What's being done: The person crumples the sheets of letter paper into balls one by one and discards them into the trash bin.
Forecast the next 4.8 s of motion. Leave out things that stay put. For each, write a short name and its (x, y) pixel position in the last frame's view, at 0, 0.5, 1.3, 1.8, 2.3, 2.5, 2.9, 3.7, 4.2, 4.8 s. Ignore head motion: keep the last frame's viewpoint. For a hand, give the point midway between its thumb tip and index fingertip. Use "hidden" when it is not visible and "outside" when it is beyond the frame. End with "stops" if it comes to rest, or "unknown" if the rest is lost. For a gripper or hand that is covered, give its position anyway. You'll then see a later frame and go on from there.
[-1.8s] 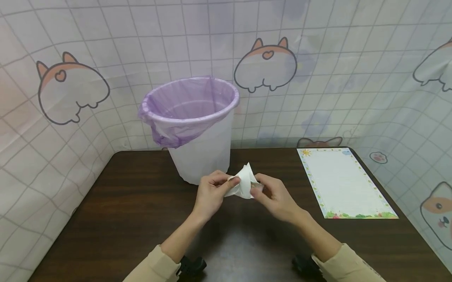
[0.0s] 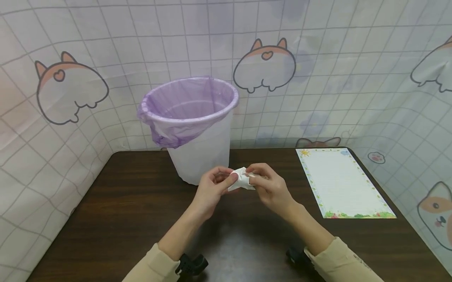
crumpled white letter paper: (242, 179) (244, 177) (245, 176) (244, 171) (243, 165) (243, 166) (243, 169) (243, 174) (241, 177) (241, 179)
right hand: (247, 180) (246, 176) (241, 180) (245, 174) (243, 164) (242, 165) (239, 170) (246, 175) (244, 172) (241, 174)

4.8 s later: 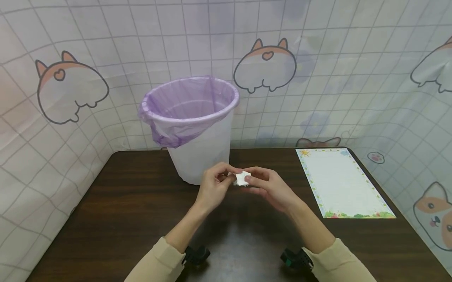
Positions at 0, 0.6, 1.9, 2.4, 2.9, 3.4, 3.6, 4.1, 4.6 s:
crumpled white letter paper: (242, 179) (243, 170) (240, 168) (241, 167) (245, 164) (250, 155) (251, 152) (252, 141) (247, 123)
left hand: (238, 173) (235, 167) (235, 165) (236, 165) (222, 156) (177, 123) (158, 109) (142, 104) (149, 107)
right hand: (241, 174) (243, 168) (239, 168) (238, 167) (243, 162) (248, 155) (250, 152) (250, 139) (246, 124)

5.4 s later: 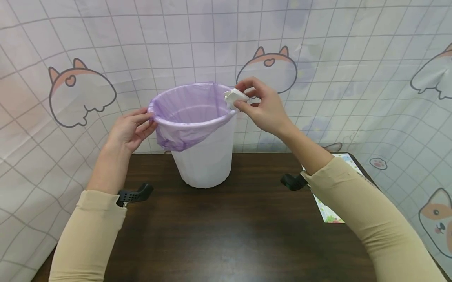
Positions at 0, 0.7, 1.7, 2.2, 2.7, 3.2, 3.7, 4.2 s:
crumpled white letter paper: (235, 98) (209, 97) hidden hidden hidden hidden hidden hidden
letter paper with floral border: (331, 211) (331, 211) (331, 211) (331, 211) (331, 211) (338, 189) (331, 195) (308, 198)
left hand: (157, 112) (157, 113) (156, 111) (151, 118) (156, 137) (175, 163) (207, 193) (221, 202)
right hand: (234, 99) (215, 92) (260, 120) (289, 152) (319, 168) (329, 177) (320, 187) (313, 186)

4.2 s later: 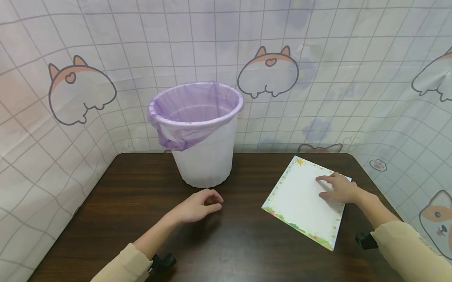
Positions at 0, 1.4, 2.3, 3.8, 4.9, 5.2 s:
letter paper with floral border: (309, 199) (268, 222) (265, 226) (266, 212) (255, 219) (252, 219)
left hand: (221, 202) (229, 212) (225, 217) (218, 204) stops
right hand: (313, 186) (288, 207) (289, 200) (292, 196) (286, 195) (275, 196)

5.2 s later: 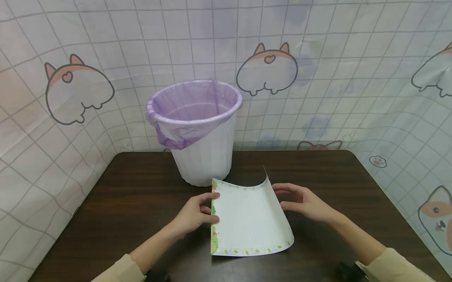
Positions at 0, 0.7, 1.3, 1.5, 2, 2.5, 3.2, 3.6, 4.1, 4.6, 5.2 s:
letter paper with floral border: (251, 219) (247, 218) (248, 219) (250, 218) (254, 217) (252, 215) (250, 209) stops
left hand: (220, 205) (219, 199) (226, 198) (229, 194) (242, 201) (243, 196) (241, 189) (240, 189) (241, 190) (243, 193) (246, 194)
right hand: (274, 194) (261, 202) (260, 202) (259, 202) (257, 199) (259, 197) (258, 202) (258, 205) (253, 209) (249, 210) (257, 204)

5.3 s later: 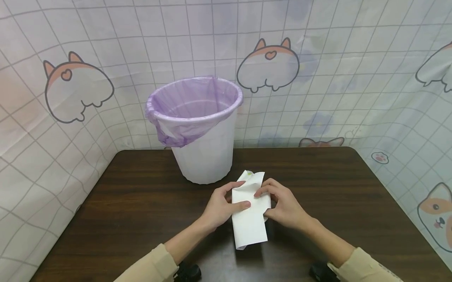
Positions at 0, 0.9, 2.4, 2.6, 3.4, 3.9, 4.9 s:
letter paper with floral border: (250, 209) (256, 204) (253, 195) (250, 189) (250, 185) (252, 183) (249, 187)
right hand: (259, 202) (264, 194) (259, 186) (257, 184) (255, 188) (256, 186) (249, 188)

